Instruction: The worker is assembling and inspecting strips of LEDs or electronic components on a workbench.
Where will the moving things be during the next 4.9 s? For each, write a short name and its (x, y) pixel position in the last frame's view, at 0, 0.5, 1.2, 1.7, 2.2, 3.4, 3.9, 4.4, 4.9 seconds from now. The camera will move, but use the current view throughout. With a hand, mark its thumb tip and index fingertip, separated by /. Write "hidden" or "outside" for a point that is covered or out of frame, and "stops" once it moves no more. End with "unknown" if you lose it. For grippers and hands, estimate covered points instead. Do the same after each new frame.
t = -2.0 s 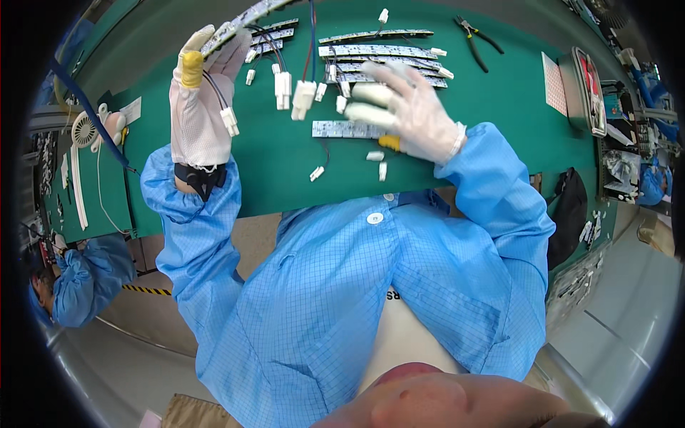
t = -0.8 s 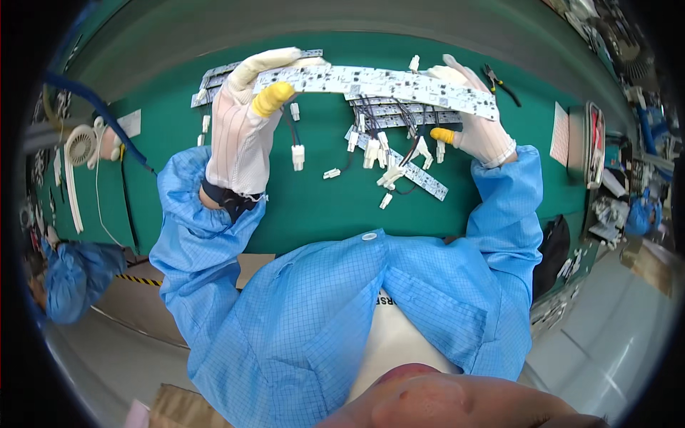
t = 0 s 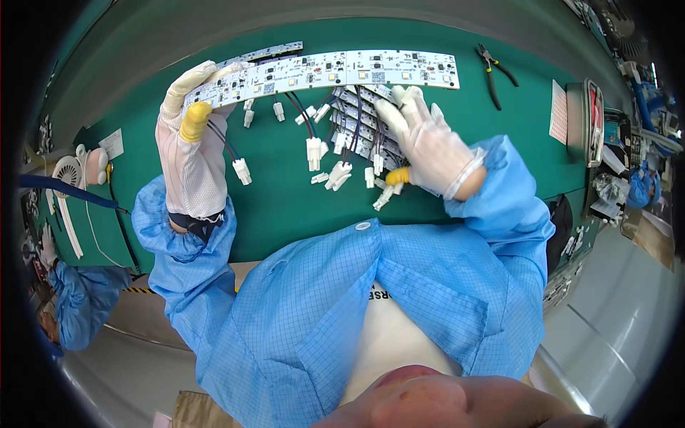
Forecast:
white LED strip with wire connectors: (326, 70) (334, 77) (368, 59) (348, 68) (376, 66) (421, 70) (413, 59) (379, 67) (375, 48)
bunch of wired LED strips: (369, 124) (368, 129) (388, 130) stops
left hand: (193, 105)/(207, 68) (203, 107)/(216, 61) (288, 135)/(269, 69) (293, 131)/(274, 71) (281, 115)/(270, 70) (254, 106)/(246, 53) (254, 83)/(244, 45) (267, 118)/(257, 56) (256, 82)/(247, 40)
right hand: (397, 158)/(383, 100) (420, 156)/(382, 97) (506, 78)/(473, 47) (540, 106)/(482, 44) (525, 85)/(476, 50) (507, 100)/(474, 61) (506, 94)/(470, 53) (501, 71)/(464, 46) (504, 79)/(466, 48)

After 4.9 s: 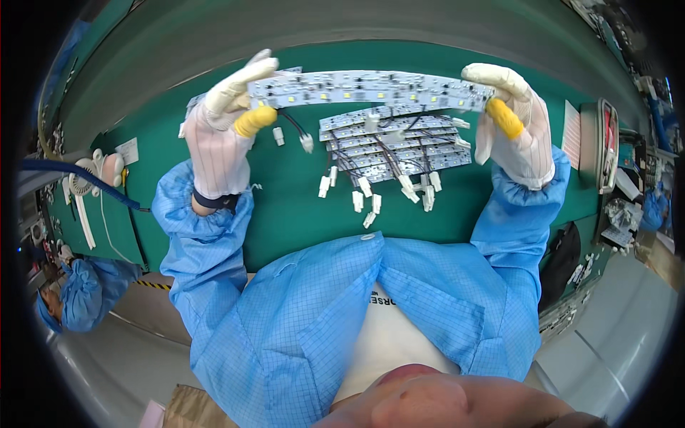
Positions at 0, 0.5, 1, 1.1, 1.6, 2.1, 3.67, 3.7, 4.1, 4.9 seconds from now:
white LED strip with wire connectors: (369, 87) (366, 89) (374, 90) (370, 89) (384, 90) (376, 82) (232, 75) stops
white LED strip with wire connectors: (385, 112) (385, 112) (385, 112) (385, 112) (385, 112) (385, 112) (399, 92) (397, 93) (399, 91) (386, 96)
left hand: (275, 104)/(269, 63) (275, 98)/(269, 57) (257, 88)/(257, 59) (249, 109)/(262, 73) (269, 94)/(274, 77) (259, 81)/(282, 67) (310, 131)/(302, 81) (310, 132)/(302, 82) (301, 134)/(301, 82) (285, 132)/(289, 78)
right hand: (502, 106)/(470, 75) (522, 129)/(472, 73) (501, 123)/(461, 75) (498, 114)/(456, 71) (511, 115)/(459, 92) (510, 99)/(455, 87) (501, 89)/(481, 62) (501, 90)/(480, 63) (520, 100)/(484, 68) (512, 108)/(487, 73)

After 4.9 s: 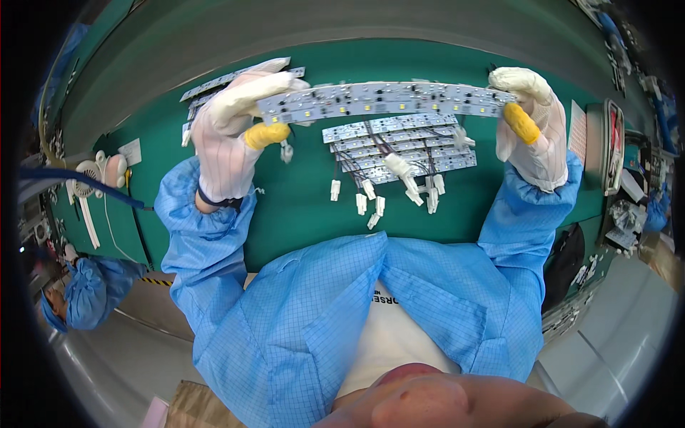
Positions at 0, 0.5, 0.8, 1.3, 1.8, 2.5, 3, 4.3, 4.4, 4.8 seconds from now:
white LED strip with wire connectors: (387, 98) (381, 97) (379, 97) (382, 105) (387, 99) (384, 93) (384, 100) (375, 77) (379, 76) (388, 86)
left hand: (285, 139)/(288, 83) (271, 136)/(279, 83) (270, 138)/(281, 82) (279, 147)/(278, 87) (269, 130)/(270, 75) (263, 119)/(261, 69) (294, 141)/(287, 85) (272, 101)/(283, 66) (270, 111)/(292, 82) (270, 82)/(282, 67)
right hand: (516, 111)/(490, 74) (518, 116)/(482, 82) (518, 112)/(475, 79) (506, 117)/(489, 81) (512, 121)/(483, 80) (518, 126)/(477, 75) (521, 121)/(482, 68) (489, 92)/(467, 62) (495, 101)/(464, 61) (533, 128)/(470, 83)

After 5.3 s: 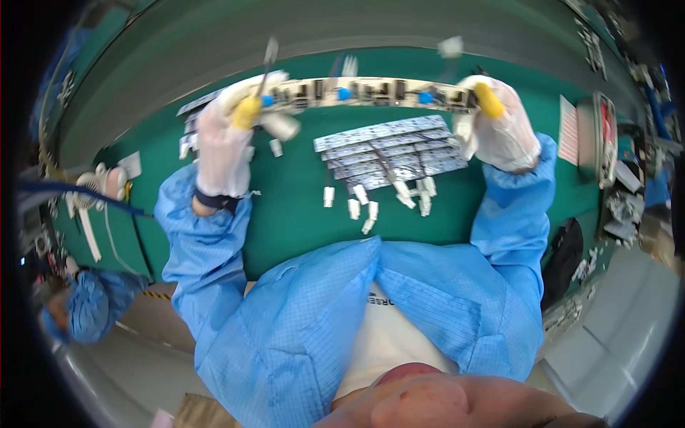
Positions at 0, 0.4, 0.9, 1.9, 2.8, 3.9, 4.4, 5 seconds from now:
white LED strip with wire connectors: (366, 92) (233, 72) (235, 93) hidden hidden hidden hidden hidden
white LED strip with wire connectors: (379, 131) (379, 131) (379, 131) (382, 149) (359, 146) (374, 112) stops
bunch of wired LED strips: (195, 116) (195, 116) (244, 118) (141, 60) stops
left hand: (250, 96)/(277, 81) (173, 81)/(183, 72) (232, 159)/(209, 98) (311, 131)/(311, 84) (291, 143)/(336, 116) (298, 162)/(292, 106) (292, 166)/(290, 102) (269, 149)/(277, 95)
right hand: (497, 104)/(453, 90) (467, 111)/(440, 68) (484, 112)/(433, 68) (429, 129)/(422, 117) (433, 151)/(432, 125) (498, 112)/(458, 76) (503, 107)/(466, 75) (513, 128)/(469, 80)

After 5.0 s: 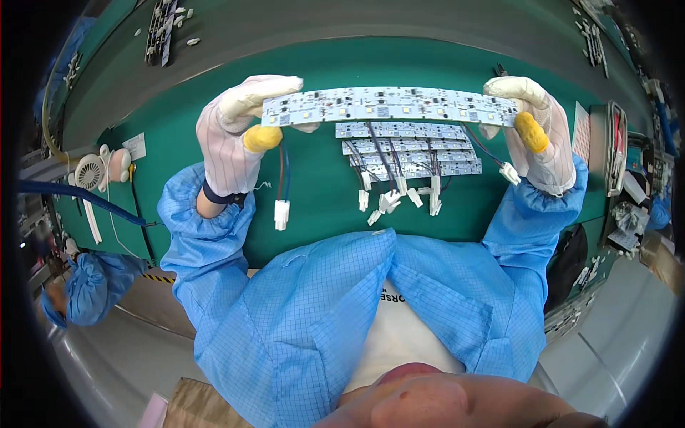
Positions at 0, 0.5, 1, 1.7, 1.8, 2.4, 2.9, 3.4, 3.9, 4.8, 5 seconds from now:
white LED strip with wire connectors: (392, 103) (409, 105) (409, 101) (379, 93) (386, 99) (370, 95) (386, 88) (398, 96) (385, 77) (219, 98) (219, 98)
white LED strip with wire connectors: (401, 131) (401, 131) (401, 131) (401, 131) (401, 131) (401, 131) (401, 131) (401, 131) (401, 131) (406, 171) (390, 133)
left hand: (279, 136)/(290, 80) (267, 121)/(270, 73) (272, 106)/(273, 67) (294, 109)/(290, 61) (293, 99)/(282, 55) (284, 110)/(288, 62) (279, 121)/(298, 82) (279, 81)/(290, 66) (260, 78)/(290, 58) (271, 132)/(286, 74) (309, 167)/(333, 85)
right hand: (536, 131)/(490, 78) (513, 140)/(484, 93) (523, 149)/(481, 93) (514, 127)/(485, 82) (508, 141)/(481, 94) (514, 123)/(482, 77) (507, 105)/(466, 65) (514, 128)/(475, 101) (501, 107)/(466, 88) (464, 147)/(457, 127) (494, 108)/(482, 99)

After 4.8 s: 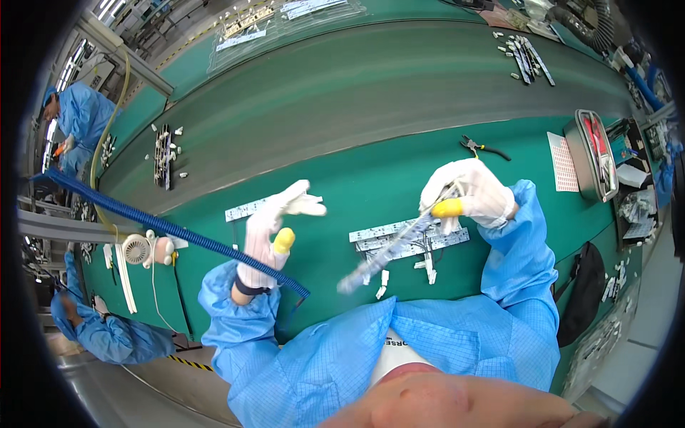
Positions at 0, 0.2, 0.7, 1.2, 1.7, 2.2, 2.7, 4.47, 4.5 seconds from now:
white LED strip with wire connectors: (394, 244) (374, 218) (377, 188) (374, 191) (370, 192) (375, 192) (376, 189) (369, 188) (369, 189)
left hand: (295, 227)/(301, 185) (320, 247)/(331, 191) (328, 231)/(319, 195) (322, 230)/(316, 195) (309, 217)/(309, 189) (299, 219)/(294, 183) (296, 208)/(292, 177) (302, 195)/(293, 165) (302, 199)/(294, 167)
right hand: (434, 215)/(428, 202) (444, 179)/(439, 175) (467, 155)/(441, 143) (471, 161)/(446, 150) (477, 180)/(444, 157) (459, 184)/(438, 163) (475, 186)/(439, 163) (463, 188)/(439, 160) (467, 186)/(439, 158)

